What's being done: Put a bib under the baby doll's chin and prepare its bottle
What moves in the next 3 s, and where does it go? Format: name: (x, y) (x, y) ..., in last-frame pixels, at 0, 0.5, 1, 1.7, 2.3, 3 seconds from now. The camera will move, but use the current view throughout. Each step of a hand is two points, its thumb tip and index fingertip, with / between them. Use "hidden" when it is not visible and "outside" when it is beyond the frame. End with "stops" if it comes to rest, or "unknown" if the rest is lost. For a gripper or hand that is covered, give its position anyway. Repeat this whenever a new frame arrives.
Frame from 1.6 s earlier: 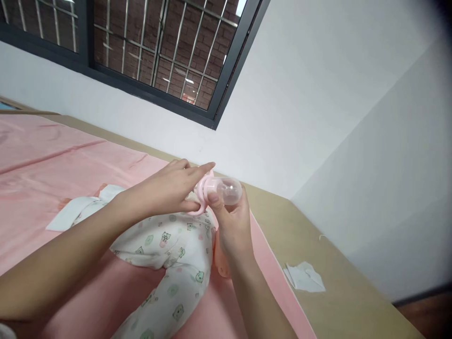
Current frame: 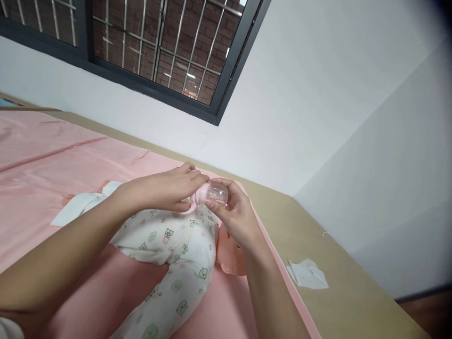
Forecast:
baby bottle with pink handles: (194, 197) (185, 170) (168, 164) (158, 171) stops
clear plastic bottle cap: (218, 194) (262, 181) (249, 214) (249, 218) stops
left hand: (186, 199)/(202, 194) (173, 177)/(185, 169) (168, 174)/(172, 160) (161, 178)/(157, 164) unknown
right hand: (204, 197)/(210, 181) (256, 180)/(264, 168) (244, 214)/(253, 206) (253, 209)/(257, 209) stops

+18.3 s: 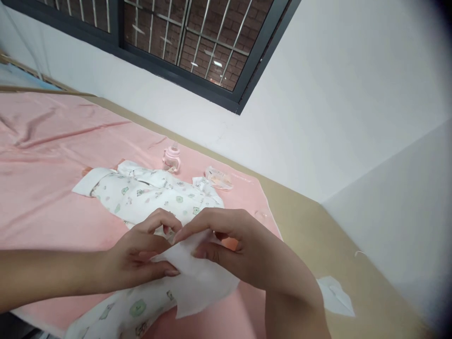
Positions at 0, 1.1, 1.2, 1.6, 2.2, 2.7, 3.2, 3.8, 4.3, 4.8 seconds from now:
white tissue bib: (198, 275) (219, 238) (218, 239) (218, 244) (218, 236) (220, 232) (223, 229) (223, 233) stops
left hand: (173, 269)/(180, 264) (227, 226)/(227, 228) (227, 226)/(227, 228) (223, 228)/(228, 231) (219, 220)/(224, 225) (214, 212)/(226, 222) (213, 210)/(228, 220) (215, 213)/(229, 229) (211, 214)/(230, 227) (214, 215)/(229, 232)
right hand: (197, 246)/(174, 239) (234, 201)/(233, 200) stops

